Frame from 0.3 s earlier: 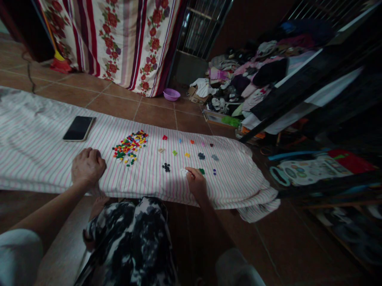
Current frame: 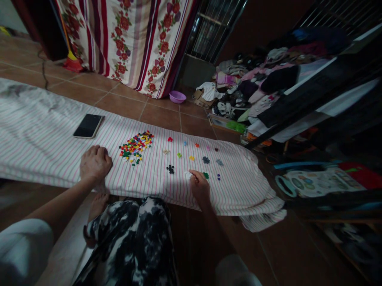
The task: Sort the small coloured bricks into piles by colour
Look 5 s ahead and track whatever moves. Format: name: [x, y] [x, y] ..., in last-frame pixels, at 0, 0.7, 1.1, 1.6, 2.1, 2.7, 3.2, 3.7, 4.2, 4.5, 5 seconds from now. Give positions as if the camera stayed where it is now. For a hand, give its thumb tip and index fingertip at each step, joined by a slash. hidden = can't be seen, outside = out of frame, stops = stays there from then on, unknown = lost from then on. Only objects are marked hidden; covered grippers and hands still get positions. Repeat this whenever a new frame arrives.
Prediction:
small white brick: hidden hidden hidden [133, 158] [140, 154] [194, 172] [190, 173] [192, 173] hidden hidden hidden
right hand: [194, 177]/[189, 172] [173, 169]/[170, 165] [147, 161]/[142, 159] [136, 159]/[131, 158] [140, 158]/[138, 157] [192, 173]/[193, 173] [193, 176]/[191, 174] [194, 177]/[192, 171] [181, 170]/[179, 167] [148, 166]/[144, 163] [141, 160]/[138, 156]

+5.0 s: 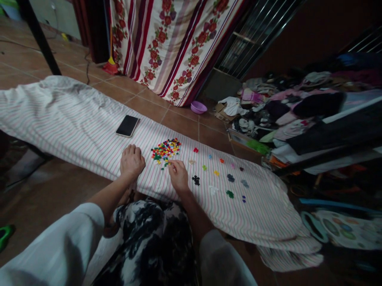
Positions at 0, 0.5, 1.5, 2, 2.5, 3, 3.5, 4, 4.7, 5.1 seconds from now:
small lime green brick: hidden [171, 150] [170, 145] [206, 155] [207, 165] [205, 166] [206, 166] hidden hidden hidden
right hand: [171, 166]/[167, 162] [172, 151]/[168, 150] [172, 149]/[170, 148] [206, 158]/[205, 156] [210, 169]/[205, 166] [207, 169]/[204, 166] [209, 169]/[205, 166] [214, 166]/[210, 162] [178, 155]/[173, 154] [169, 157]/[164, 158]

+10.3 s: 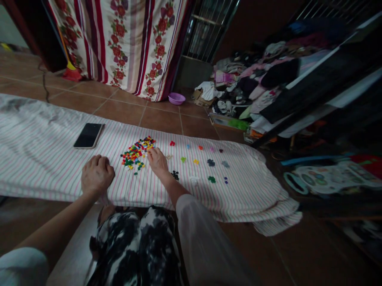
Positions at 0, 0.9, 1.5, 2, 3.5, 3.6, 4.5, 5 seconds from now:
small yellow brick: [148, 151] [185, 147] [197, 160] [196, 160] hidden hidden hidden hidden
small pink brick: hidden hidden hidden hidden hidden [137, 153] [152, 152] [209, 147]
right hand: [149, 153]/[147, 153] [187, 150]/[181, 148] [200, 163]/[193, 159] [200, 162]/[194, 158] [134, 160]/[134, 159] [135, 160]/[134, 159] [155, 156]/[153, 154] [209, 150]/[207, 147]

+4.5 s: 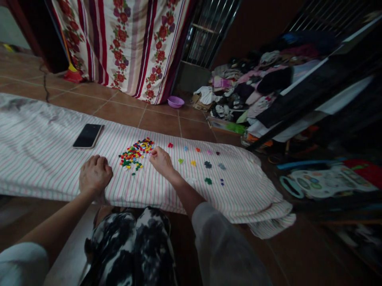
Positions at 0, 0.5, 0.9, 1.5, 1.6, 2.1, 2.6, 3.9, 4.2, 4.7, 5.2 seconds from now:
small pink brick: [150, 153] [206, 149] [213, 154] [211, 153] [211, 153] [212, 153] hidden hidden hidden hidden hidden
small dark green brick: hidden hidden hidden hidden hidden [137, 169] [137, 169] [137, 168] [153, 164] [212, 178] [209, 178]
right hand: [153, 157]/[151, 155] [206, 152]/[204, 149] [212, 157]/[211, 153] [212, 156]/[211, 153] [212, 156]/[211, 153] [212, 155]/[212, 152] [174, 152]/[170, 150] [138, 170]/[134, 167] [156, 167]/[151, 162] [215, 181]/[212, 177] [212, 182]/[207, 176]

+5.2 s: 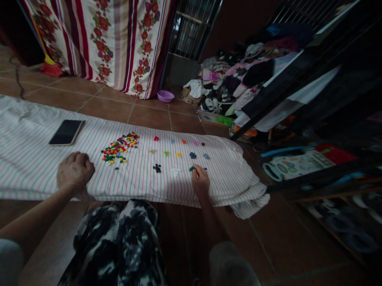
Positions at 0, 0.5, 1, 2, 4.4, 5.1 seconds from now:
right hand: [195, 171]/[191, 166] [191, 171]/[189, 166] [190, 169]/[189, 164] [118, 170]/[116, 169] unknown

